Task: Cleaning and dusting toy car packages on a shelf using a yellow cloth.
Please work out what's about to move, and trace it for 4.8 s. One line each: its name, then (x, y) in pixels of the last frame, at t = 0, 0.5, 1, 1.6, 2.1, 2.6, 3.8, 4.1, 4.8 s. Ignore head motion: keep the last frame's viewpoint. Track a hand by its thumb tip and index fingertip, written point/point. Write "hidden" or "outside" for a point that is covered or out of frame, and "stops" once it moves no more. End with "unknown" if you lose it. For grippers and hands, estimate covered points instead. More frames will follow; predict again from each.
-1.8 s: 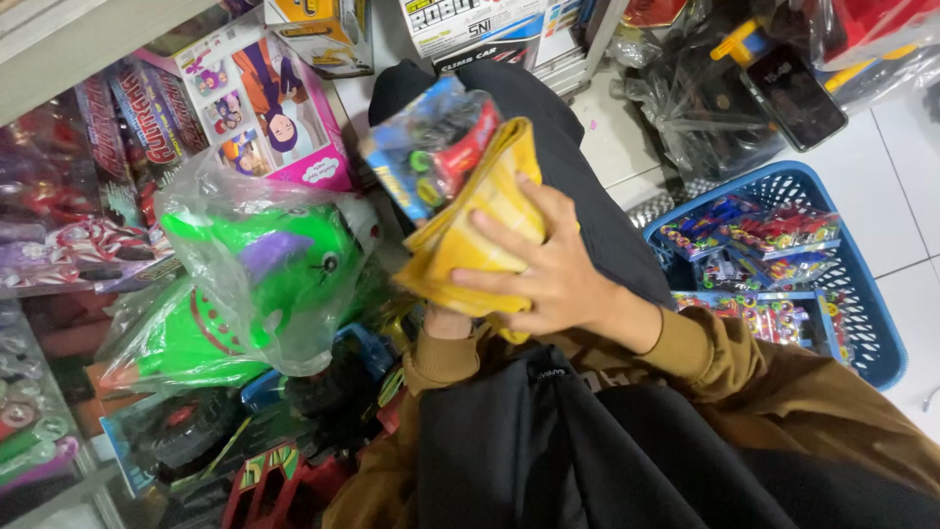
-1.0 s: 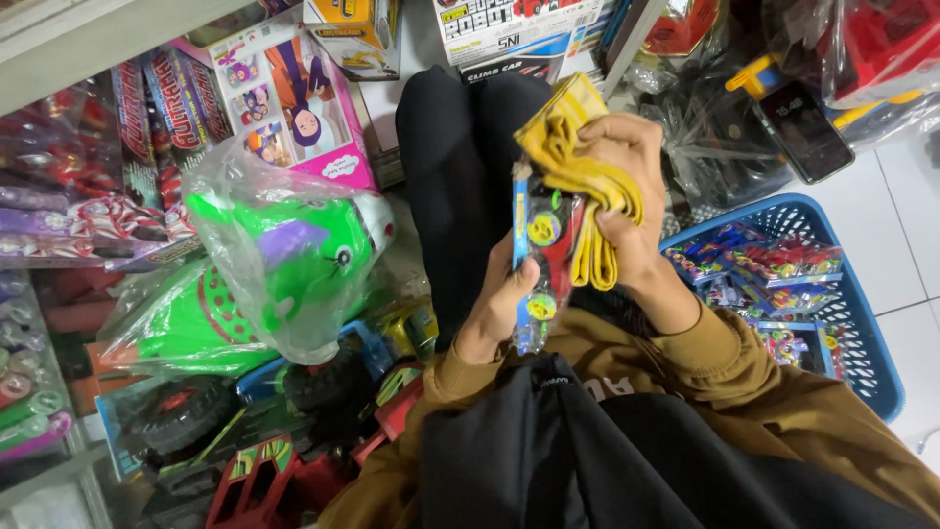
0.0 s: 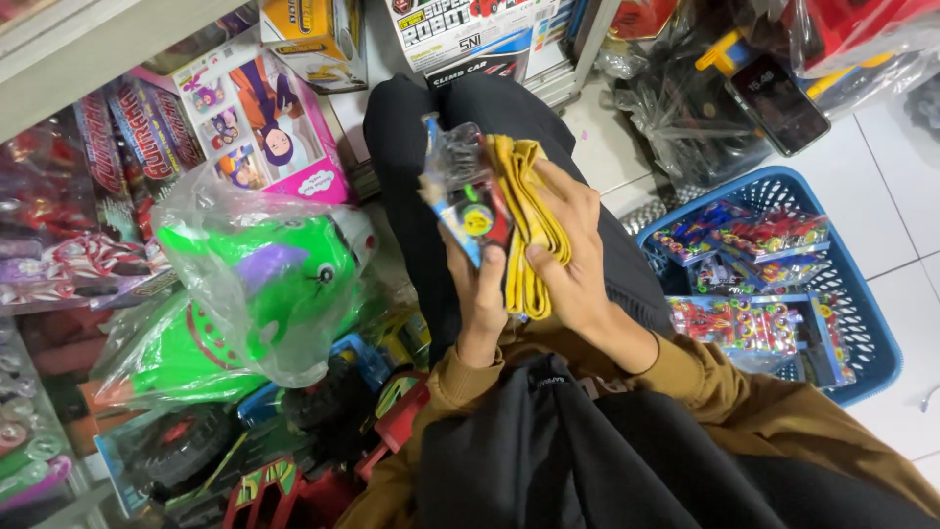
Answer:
yellow cloth: (526, 220) (506, 244) (513, 247) (545, 210) (547, 182) (538, 171) (481, 221) (447, 211) (492, 178)
red toy car in blue package: (467, 198) (443, 177) (441, 178) (452, 207) (452, 211) (455, 193) (422, 193) (415, 149) (448, 220)
left hand: (492, 247)/(463, 189) (487, 245)/(505, 210) (422, 256)/(497, 204) (430, 252)/(491, 189) (478, 293)/(473, 212) (449, 232)/(438, 181) (445, 265)/(460, 195) (417, 243)/(463, 197) (435, 270)/(484, 202)
right hand: (532, 248)/(533, 184) (521, 303)/(503, 252) (519, 312)/(500, 264) (557, 268)/(539, 222) (555, 220)/(543, 167) (556, 211)/(536, 141) (507, 254)/(472, 192) (475, 274)/(448, 210) (514, 241)/(489, 177)

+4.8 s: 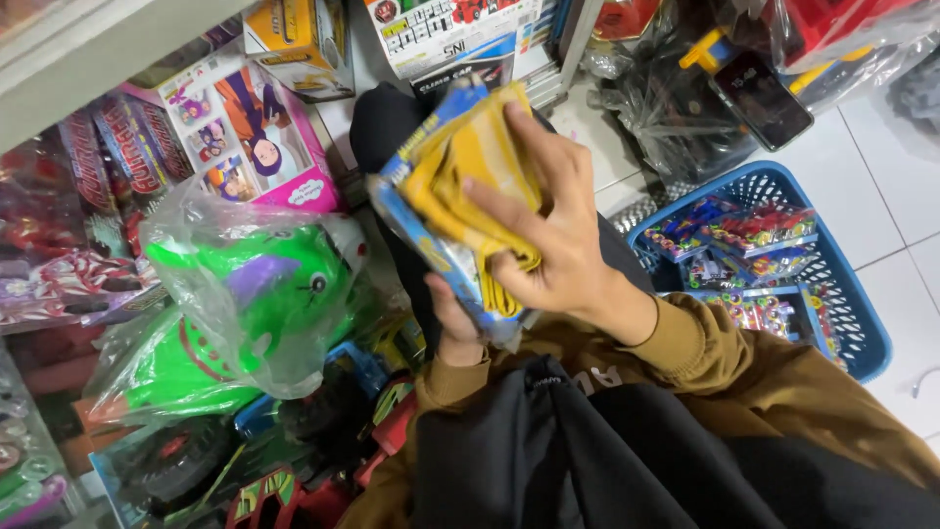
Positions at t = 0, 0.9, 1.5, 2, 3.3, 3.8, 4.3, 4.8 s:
yellow cloth: (473, 184) (466, 242) (533, 201) (544, 198) (557, 204) (549, 204) (578, 211) (576, 226)
red toy car in blue package: (433, 228) (441, 157) (482, 233) (490, 243) (504, 239) (490, 248) (510, 244) (513, 247)
left hand: (423, 277)/(469, 208) (438, 244)/(471, 185) (461, 301)/(479, 208) (476, 278)/(504, 210) (495, 280)/(504, 202) (480, 298)/(512, 213) (507, 303)/(506, 206) (511, 308)/(494, 194)
right hand: (498, 245)/(469, 183) (487, 301)/(461, 259) (529, 227)/(521, 180) (546, 236)/(534, 176) (556, 250)/(547, 196) (552, 264)/(541, 210) (568, 263)/(569, 214) (580, 263)/(572, 211)

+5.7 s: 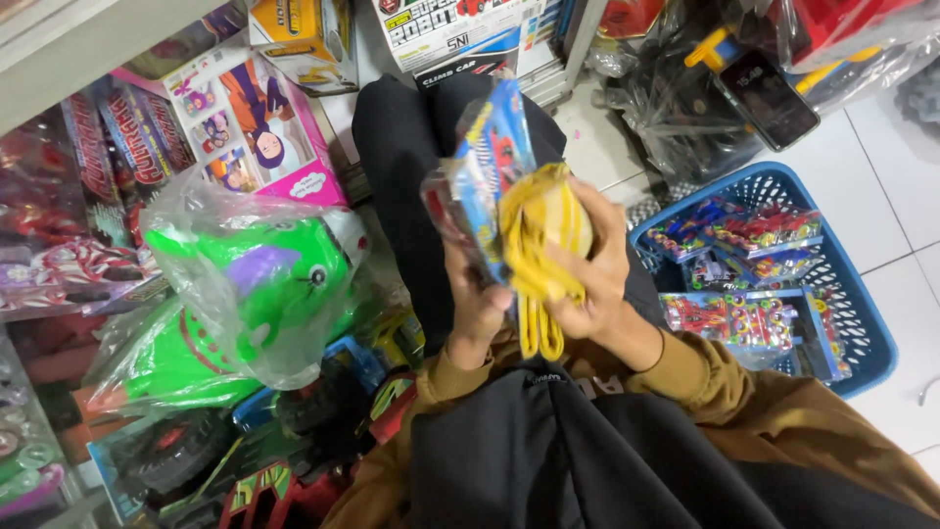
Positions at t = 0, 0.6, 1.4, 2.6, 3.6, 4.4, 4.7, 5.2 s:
yellow cloth: (543, 247) (569, 217) (517, 267) (568, 237) (557, 209) (572, 179) (532, 214) (535, 215)
red toy car in blue package: (482, 184) (504, 222) (449, 164) (446, 183) (497, 194) (510, 224) (471, 191) (478, 190)
left hand: (505, 301)/(470, 189) (485, 307)/(515, 221) (466, 256)/(472, 212) (511, 292)/(455, 197) (534, 311)/(504, 187) (537, 310)/(510, 201) (512, 274)/(470, 188) (516, 288)/(482, 190)
right hand: (550, 284)/(546, 241) (575, 245)/(565, 194) (531, 314)/(505, 263) (574, 272)/(564, 227) (562, 249)/(557, 194) (567, 216)/(572, 164) (536, 255)/(529, 206) (540, 255)/(533, 203)

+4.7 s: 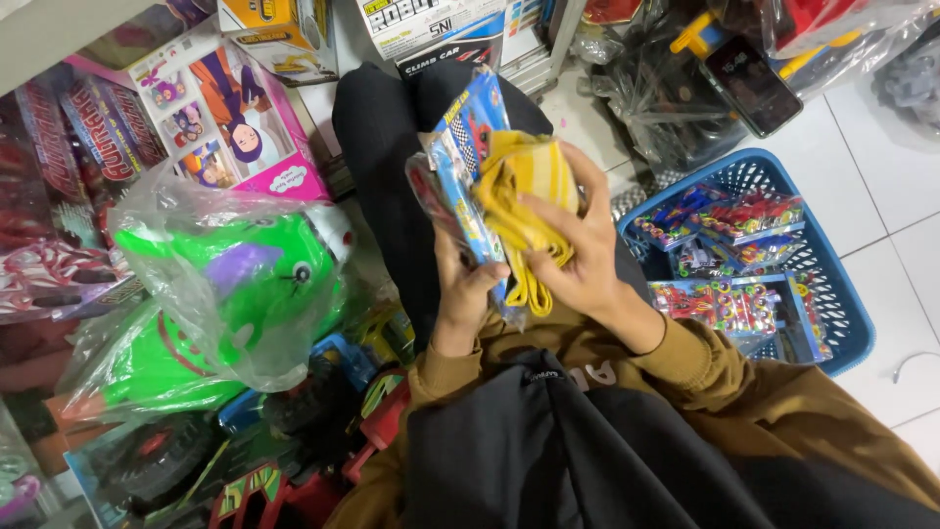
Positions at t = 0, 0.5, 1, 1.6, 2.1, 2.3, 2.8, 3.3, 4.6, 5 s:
yellow cloth: (526, 206) (530, 207) (545, 195) (574, 153) (579, 194) (570, 214) (515, 202) (503, 232) (468, 144) (474, 174)
red toy car in blue package: (463, 184) (470, 182) (478, 207) (508, 237) (485, 220) (478, 213) (481, 258) (452, 249) (439, 202) (425, 185)
left hand: (507, 269)/(461, 180) (512, 283)/(473, 181) (485, 304)/(475, 188) (517, 314)/(502, 193) (481, 283)/(481, 210) (468, 231)/(423, 184) (465, 274)/(450, 200) (405, 256)/(477, 196) (386, 201)/(448, 140) (388, 206)/(443, 150)
right hand: (531, 248)/(523, 197) (535, 248)/(527, 195) (551, 229)/(539, 180) (566, 192)/(567, 138) (584, 210)/(565, 154) (579, 242)/(569, 182) (528, 228)/(510, 175) (516, 269)/(503, 215) (481, 177)/(470, 129) (473, 214)/(464, 165)

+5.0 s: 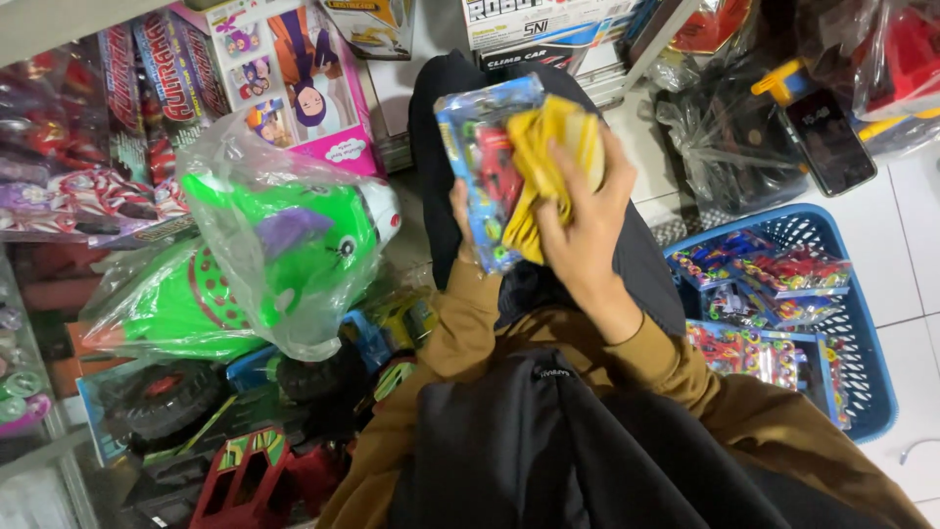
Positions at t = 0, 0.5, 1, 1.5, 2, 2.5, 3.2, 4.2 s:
yellow cloth: (552, 165) (545, 182) (546, 184) (558, 187) (590, 179) (565, 201) (554, 162) (447, 285)
red toy car in blue package: (492, 169) (500, 170) (498, 168) (504, 186) (516, 175) (521, 167) (514, 193) (369, 209)
left hand: (452, 183)/(515, 137) (465, 176)/(544, 131) (463, 178)/(550, 127) (467, 192)/(538, 139) (487, 184)/(536, 139) (484, 188)/(566, 132) (495, 190)/(552, 158) (362, 249)/(401, 195)
right hand: (541, 205)/(545, 154) (540, 218)/(538, 173) (547, 221)/(540, 177) (555, 222)/(550, 177) (588, 217)/(591, 168) (564, 240)/(551, 203) (560, 193)/(558, 140) (463, 317)/(442, 285)

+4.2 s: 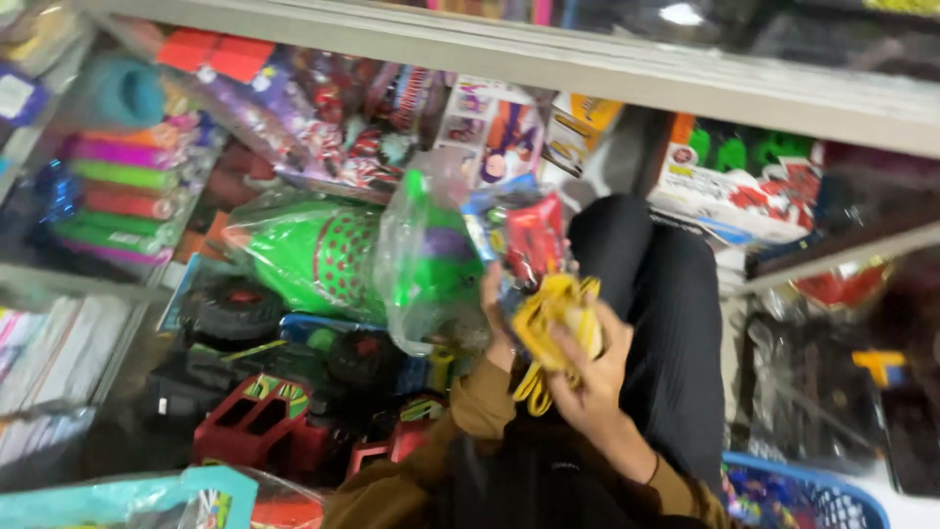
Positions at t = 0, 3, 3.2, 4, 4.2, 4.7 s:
yellow cloth: (558, 331) (639, 244) (653, 236) (658, 246) (692, 299) (790, 452)
right hand: (553, 364)/(558, 327) (638, 262)/(654, 232) (654, 257)/(671, 228) (659, 261)/(677, 230) (709, 283)/(715, 252) (820, 475)/(802, 422)

